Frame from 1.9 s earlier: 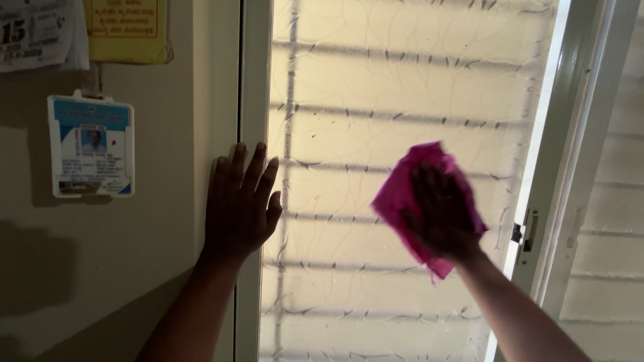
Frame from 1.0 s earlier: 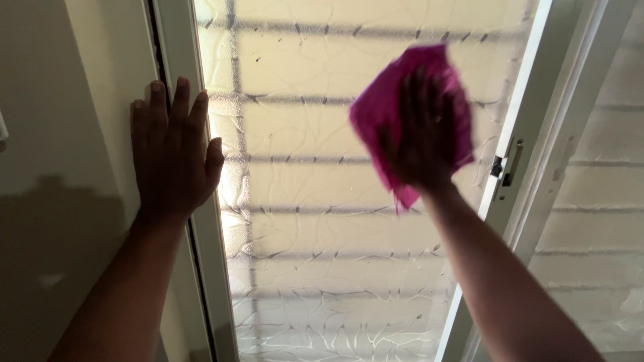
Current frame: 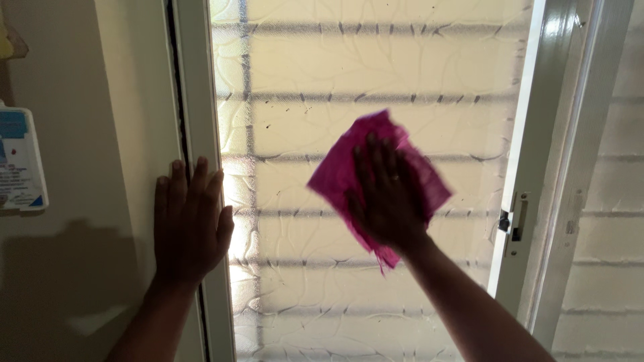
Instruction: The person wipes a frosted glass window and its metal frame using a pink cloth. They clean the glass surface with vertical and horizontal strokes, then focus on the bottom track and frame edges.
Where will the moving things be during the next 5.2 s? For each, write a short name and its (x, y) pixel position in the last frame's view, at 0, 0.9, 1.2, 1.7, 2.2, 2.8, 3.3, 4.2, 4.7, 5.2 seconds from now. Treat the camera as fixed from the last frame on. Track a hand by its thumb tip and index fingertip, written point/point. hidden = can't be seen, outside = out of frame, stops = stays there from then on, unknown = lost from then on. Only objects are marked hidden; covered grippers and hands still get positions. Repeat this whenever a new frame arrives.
pink cloth: (378, 186) (385, 208) (396, 158) (405, 209) (335, 179) (360, 186) (339, 237) (366, 199) (329, 247) (292, 215)
left hand: (228, 207)/(216, 172) (230, 233)/(222, 201) (233, 232)/(224, 200) (231, 235)/(223, 205) (230, 235)/(223, 204) (228, 236)/(220, 200) (229, 251)/(224, 216) (228, 269)/(227, 235) (229, 275)/(227, 240) (235, 277)/(226, 241)
right hand: (349, 193)/(362, 149) (361, 214)/(373, 171) (358, 154)/(383, 112) (382, 218)/(385, 178) (307, 183)/(316, 139) (321, 189)/(341, 144) (317, 244)/(319, 206) (328, 207)/(343, 162) (312, 256)/(312, 213) (266, 226)/(269, 181)

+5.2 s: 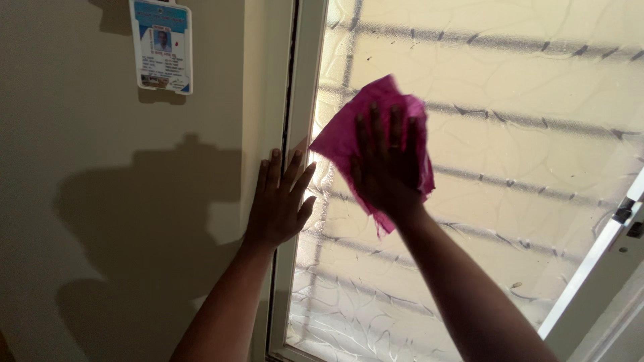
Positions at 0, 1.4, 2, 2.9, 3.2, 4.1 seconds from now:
pink cloth: (375, 151) (329, 211) (318, 176) (334, 185) (319, 266) (393, 200)
left hand: (313, 196)/(311, 162) (301, 224)/(291, 185) (303, 227)/(293, 187) (304, 226)/(295, 186) (303, 229)/(297, 188) (316, 223)/(309, 188)
right hand: (350, 155)/(362, 114) (312, 208)/(295, 177) (296, 188)/(295, 148) (305, 194)/(312, 156) (300, 275)/(293, 242) (376, 205)/(401, 168)

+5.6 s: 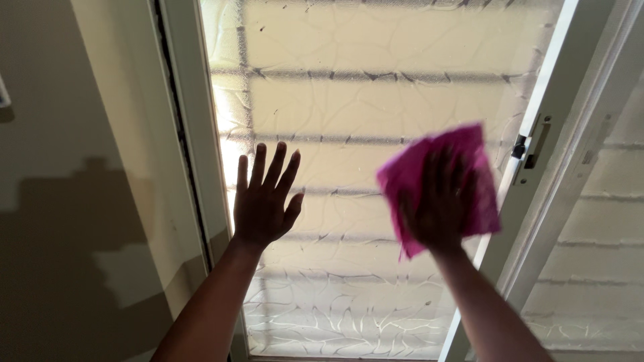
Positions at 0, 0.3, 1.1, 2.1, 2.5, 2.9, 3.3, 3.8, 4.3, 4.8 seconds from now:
pink cloth: (440, 188) (449, 182) (472, 164) (436, 222) (374, 311) (331, 313) (340, 311) (327, 297) (350, 309) (345, 319)
left hand: (301, 191)/(297, 153) (301, 193)/(297, 154) (301, 192)/(296, 153) (292, 276)/(284, 242) (276, 319)/(270, 284) (268, 322)/(265, 292) (266, 326)/(265, 296) stops
right hand: (403, 190)/(434, 152) (417, 181)/(447, 146) (445, 157)/(481, 124) (401, 229)/(417, 195) (361, 329)/(351, 300) (320, 339)/(302, 309) (329, 322)/(314, 297) (317, 322)/(300, 294) (335, 322)/(323, 306) (332, 340)/(315, 318)

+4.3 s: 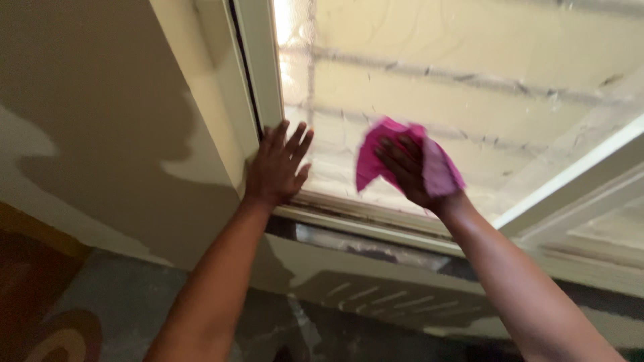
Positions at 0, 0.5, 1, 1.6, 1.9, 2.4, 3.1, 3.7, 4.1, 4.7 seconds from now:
pink cloth: (408, 161) (396, 170) (373, 174) (399, 155) (376, 163) (448, 169) (383, 146) (378, 117) (346, 114) (345, 129)
left hand: (308, 165)/(310, 132) (308, 164)/(309, 131) (291, 168)/(308, 134) (293, 170)/(310, 133) (291, 172)/(308, 136) (297, 163)/(309, 129) (305, 170)/(308, 135) (313, 144)/(310, 101) (371, 159)/(359, 111) (362, 133)/(342, 95)
right hand: (386, 171)/(377, 153) (377, 188)/(363, 163) (354, 191)/(346, 165) (378, 175)/(368, 148) (361, 179)/(346, 156) (427, 183)/(416, 160) (367, 161)/(361, 135) (352, 139)/(353, 102) (333, 135)/(337, 101) (416, 180)/(435, 151)

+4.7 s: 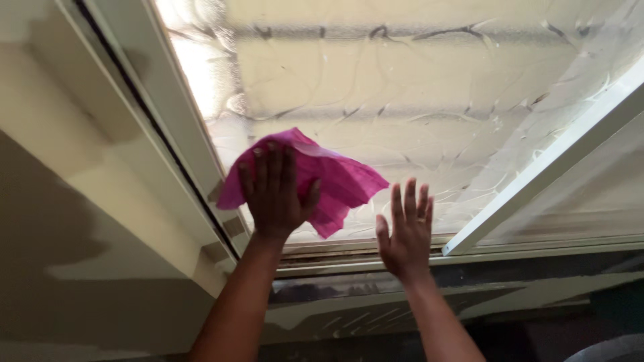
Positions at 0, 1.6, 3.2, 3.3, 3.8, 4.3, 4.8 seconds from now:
pink cloth: (300, 181) (256, 188) (251, 229) (241, 218) (239, 211) (235, 211) (253, 207)
left hand: (318, 181)/(288, 148) (279, 173)/(245, 153) (261, 191)/(227, 189) (259, 196)/(226, 195) (258, 196)/(227, 195) (263, 195)/(236, 189) (269, 198)/(245, 181)
right hand: (383, 213)/(395, 183) (419, 243)/(418, 241) outside unknown

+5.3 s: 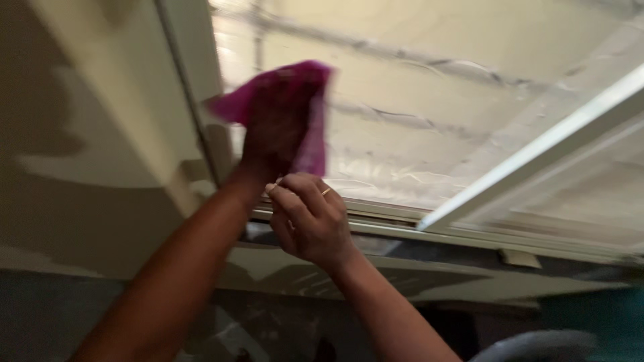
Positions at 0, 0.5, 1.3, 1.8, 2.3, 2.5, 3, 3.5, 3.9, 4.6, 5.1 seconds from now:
pink cloth: (282, 111) (322, 100) (472, 105) (500, 123) (507, 83) (451, 81) (415, 122) (353, 136) (315, 167) (319, 199) (325, 203)
sliding metal-framed mesh window panel: (569, 186) (569, 186) (617, 185) (626, 194) outside stops
left hand: (308, 117)/(315, 80) (333, 105)/(353, 68) (345, 106)/(349, 53) (344, 104)/(349, 53) (329, 83)/(327, 26) (325, 87)/(321, 31) (319, 115)/(314, 64) (273, 134)/(279, 90) (240, 174)/(251, 150) (244, 181)/(260, 149) (249, 184)/(267, 156)
right hand: (279, 200)/(275, 181) (314, 115)/(337, 68) (471, 104)/(509, 60) (496, 129)/(525, 87) (472, 90)/(551, 47) (417, 81)/(479, 34) (392, 122)/(408, 82) (330, 137)/(320, 102) (295, 172)/(268, 156) (324, 212)/(293, 196) (326, 224)/(299, 203)

